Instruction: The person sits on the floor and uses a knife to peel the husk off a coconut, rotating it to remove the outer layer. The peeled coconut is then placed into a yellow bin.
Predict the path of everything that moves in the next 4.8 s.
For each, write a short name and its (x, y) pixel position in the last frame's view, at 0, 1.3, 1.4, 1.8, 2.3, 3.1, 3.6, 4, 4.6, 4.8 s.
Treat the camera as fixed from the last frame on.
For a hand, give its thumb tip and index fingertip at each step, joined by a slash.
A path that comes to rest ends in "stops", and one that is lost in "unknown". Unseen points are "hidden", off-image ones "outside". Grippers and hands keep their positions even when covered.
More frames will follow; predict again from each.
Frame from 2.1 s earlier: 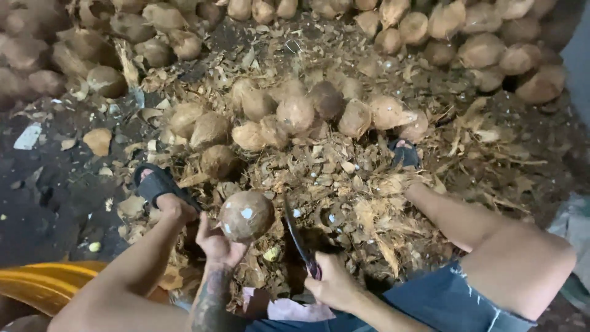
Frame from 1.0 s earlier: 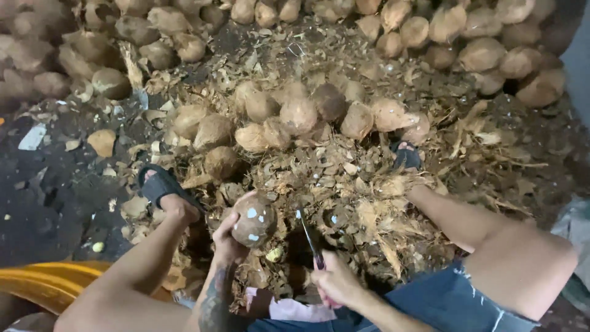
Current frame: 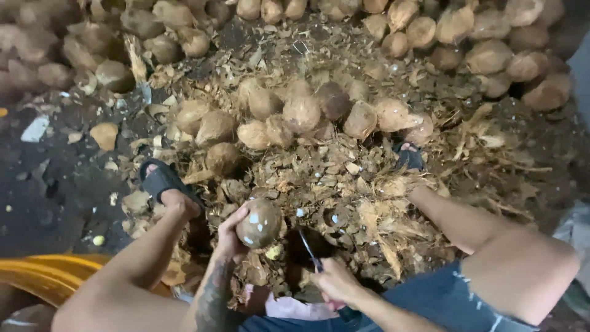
large dark-bladed knife: (310, 250) (337, 237) (339, 298) (303, 247) (301, 237) (287, 247) (355, 242) (309, 225) (317, 216) (293, 244)
left hand: (245, 212)/(259, 201) (249, 206)/(264, 208) (247, 206)/(262, 212) (235, 205)/(251, 201) (236, 207)/(250, 204) (237, 206)/(251, 205) (242, 202)/(257, 202) (240, 200)/(255, 196) (245, 200)/(261, 198) (250, 202)/(263, 203)
right hand: (314, 280)/(312, 282) (328, 256)/(337, 265) (315, 281)/(315, 282) (301, 287)/(309, 303) (309, 280)/(308, 276) (307, 290)/(302, 275) (321, 270)/(328, 277) (310, 272)/(316, 272) (315, 267)/(317, 271) (308, 279)/(308, 281)

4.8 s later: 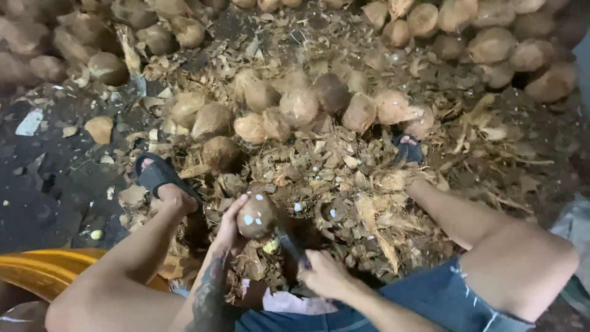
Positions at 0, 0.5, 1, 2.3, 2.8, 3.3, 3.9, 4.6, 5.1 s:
large dark-bladed knife: (289, 242) (288, 237) (337, 290) (306, 240) (309, 251) (287, 252) (304, 250) (299, 237) (305, 241)
left hand: (246, 200)/(260, 201) (241, 201)/(251, 201) (237, 201)/(251, 203) (232, 205)/(256, 199) (234, 204)/(253, 202) (235, 203)/(243, 204) (234, 217)/(253, 194) (228, 207)/(250, 190) (238, 207)/(257, 197)
right hand: (305, 276)/(304, 278) (305, 276)/(312, 283) (307, 283)/(310, 289) (311, 276)/(312, 275) (306, 275)/(313, 282) (302, 284)/(306, 284) stops

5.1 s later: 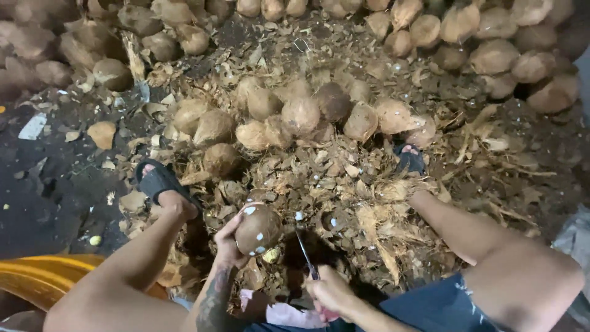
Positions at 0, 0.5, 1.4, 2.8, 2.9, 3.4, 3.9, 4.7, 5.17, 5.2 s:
large dark-bladed knife: (305, 251) (307, 264) (329, 225) (289, 251) (296, 246) (304, 238) (288, 249) (287, 269) (295, 257) (292, 263)
left hand: (238, 215)/(258, 204) (240, 210)/(252, 211) (238, 212)/(251, 208) (254, 211)/(247, 216) (255, 213)/(249, 215) (240, 214)/(257, 212) (246, 213)/(258, 214) stops
right hand: (309, 290)/(307, 291) (314, 295)/(311, 291) (303, 293)/(312, 294) (304, 286)/(301, 281) (303, 281)/(302, 279) (310, 274)/(311, 275) (300, 283)/(294, 278) (297, 296)/(296, 283) (305, 287)/(301, 281) (304, 290)/(300, 276)

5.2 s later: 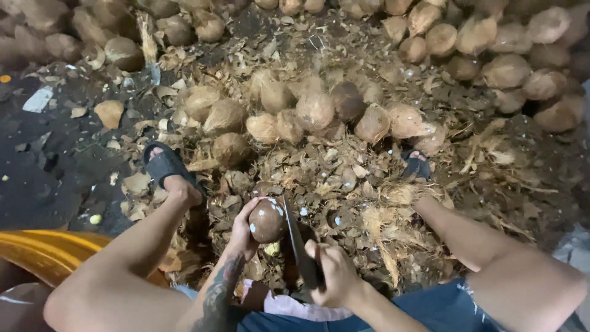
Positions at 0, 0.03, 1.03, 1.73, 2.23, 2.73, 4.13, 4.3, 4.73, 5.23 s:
smooth brown coconut with white patches: (267, 221) (266, 220) (265, 220) (263, 220) (263, 218) (279, 237) outside outside outside outside
large dark-bladed knife: (301, 247) (297, 253) (296, 249) (300, 306) (285, 253) (352, 201) hidden hidden hidden hidden
left hand: (256, 200)/(265, 199) (255, 200)/(264, 201) (254, 201)/(266, 203) (244, 202)/(261, 205) (248, 200)/(262, 203) (280, 212)/(286, 218) outside outside outside outside
right hand: (310, 277)/(306, 270) (308, 280)/(304, 266) (309, 275)/(306, 264) (312, 298)/(311, 286) (311, 274)/(306, 254) (339, 227)/(359, 212) outside outside outside outside

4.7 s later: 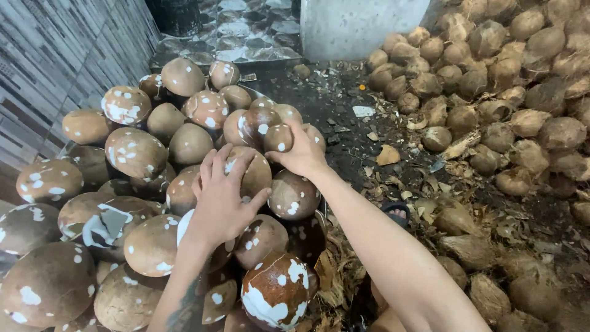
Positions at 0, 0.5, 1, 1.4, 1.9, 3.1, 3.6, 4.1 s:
fibrous brown coconut with husk tuft: (441, 276) (441, 276) (441, 276) (441, 276) (437, 275) outside outside outside
left hand: (269, 191)/(254, 157) (271, 187)/(254, 152) (452, 244)/(439, 205) (496, 308)/(486, 286) (448, 293)/(442, 262) outside outside outside
right hand: (266, 155)/(285, 122) (325, 166)/(334, 143) (529, 274)/(521, 269) outside (435, 303)/(438, 263) outside outside outside

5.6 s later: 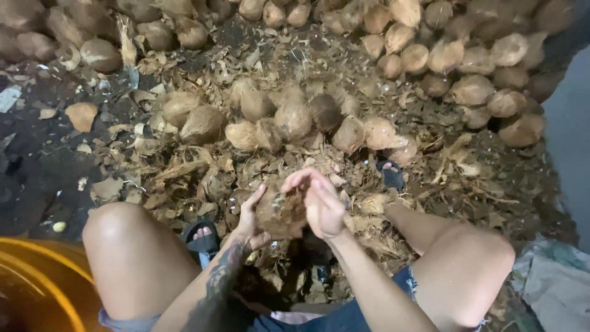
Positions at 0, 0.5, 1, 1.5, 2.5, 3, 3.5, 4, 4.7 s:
large dark-bladed knife: (319, 251) (328, 228) (328, 222) (437, 249) (335, 226) (307, 236) (312, 216) (326, 206) hidden
fibrous brown coconut with husk tuft: (280, 212) (238, 192) (232, 193) (232, 196) (229, 192) (230, 194) (268, 223) (295, 222) (306, 209)
left hand: (262, 182)/(291, 190) (206, 177)/(229, 174) (203, 177)/(219, 176) (204, 179)/(218, 179) (195, 178)/(218, 174) (194, 181)/(217, 172) (249, 197)/(265, 203) (283, 196)/(297, 208) (294, 185)/(314, 193)
right hand: (313, 179)/(293, 183) (314, 256)/(322, 260) (322, 243)/(320, 244) (330, 248)/(331, 254) (323, 277)/(326, 278) (314, 266)/(311, 267) (319, 249)/(316, 247) (299, 220)/(295, 243) (403, 187)/(392, 198)

